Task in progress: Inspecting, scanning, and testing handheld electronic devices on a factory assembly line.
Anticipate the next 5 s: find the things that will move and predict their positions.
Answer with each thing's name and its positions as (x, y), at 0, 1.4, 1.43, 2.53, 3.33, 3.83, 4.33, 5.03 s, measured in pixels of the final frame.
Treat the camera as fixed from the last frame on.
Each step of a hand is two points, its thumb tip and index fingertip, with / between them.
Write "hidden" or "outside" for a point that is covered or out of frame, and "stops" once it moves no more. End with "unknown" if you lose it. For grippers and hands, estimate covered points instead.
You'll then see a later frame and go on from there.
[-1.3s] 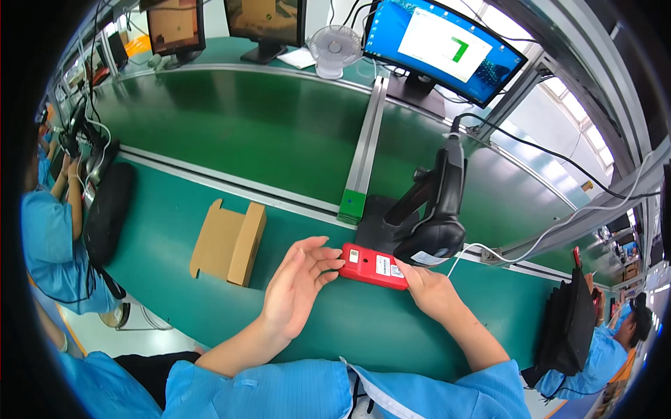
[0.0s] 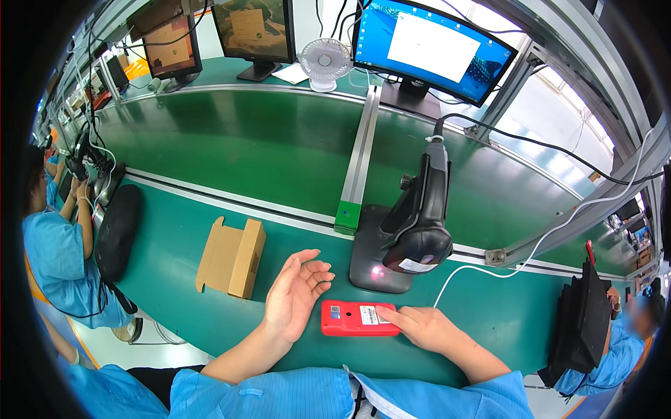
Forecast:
red handheld device: (360, 318) (378, 298) (380, 296) (382, 279) (353, 320) (353, 319) (357, 315) (308, 314)
white cable: (493, 273) (488, 246) (488, 246) (491, 250) (483, 277) (482, 274) (482, 289) (474, 312)
right hand: (401, 328)/(379, 307) (418, 300)/(401, 284) (419, 299)/(402, 284) (419, 289)/(407, 273) (386, 334)/(373, 312) (384, 333)/(373, 310) (387, 331)/(379, 325) (387, 340)/(391, 354)

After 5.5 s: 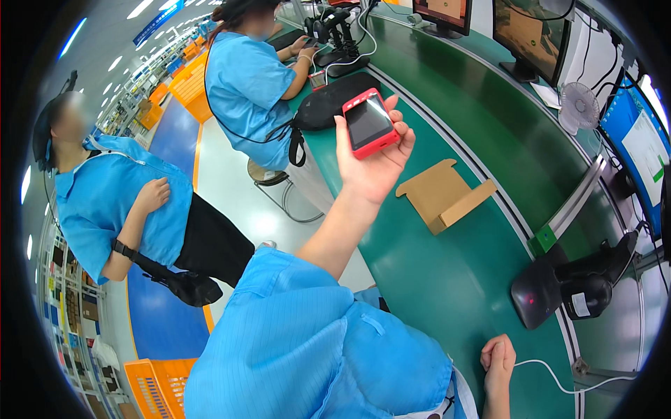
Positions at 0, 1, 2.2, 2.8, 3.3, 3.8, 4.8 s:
red handheld device: (370, 124) (469, 224) (444, 224) stops
small open cardboard box: (447, 196) (484, 227) (477, 215) stops
white cable: (551, 372) (555, 376) (554, 371) (537, 358) (552, 367) (554, 362) (540, 353)
left hand: (339, 114)/(396, 98) (462, 192)/(485, 223) (399, 192)/(412, 197) (261, 184)/(347, 297) (293, 253)/(354, 369) (348, 324)/(351, 405) (317, 329)/(325, 401)
right hand: (500, 340)/(484, 351) (486, 344)/(476, 351) (483, 345)/(474, 352) (488, 340)/(479, 346) (483, 340)/(475, 345) (486, 331)/(478, 339) (484, 332)/(480, 335)

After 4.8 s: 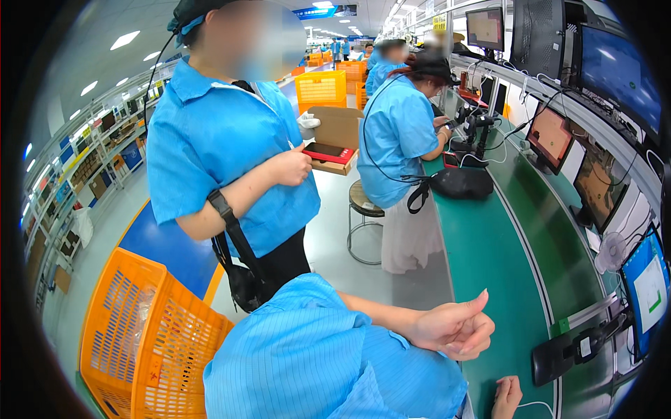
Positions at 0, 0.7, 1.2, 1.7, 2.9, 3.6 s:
white cable: (541, 403) hidden hidden hidden (546, 404) (564, 400)
left hand: (482, 288)/(459, 347) (457, 307)/(447, 301) (480, 296)/(474, 294) (477, 294)/(473, 293) (467, 292)/(465, 290) (405, 334)/(407, 335)
right hand: (506, 379)/(500, 384) (508, 382)/(501, 386) (509, 385)/(503, 385) (504, 383)/(498, 382) (483, 376)/(487, 372) (515, 392)/(516, 387)

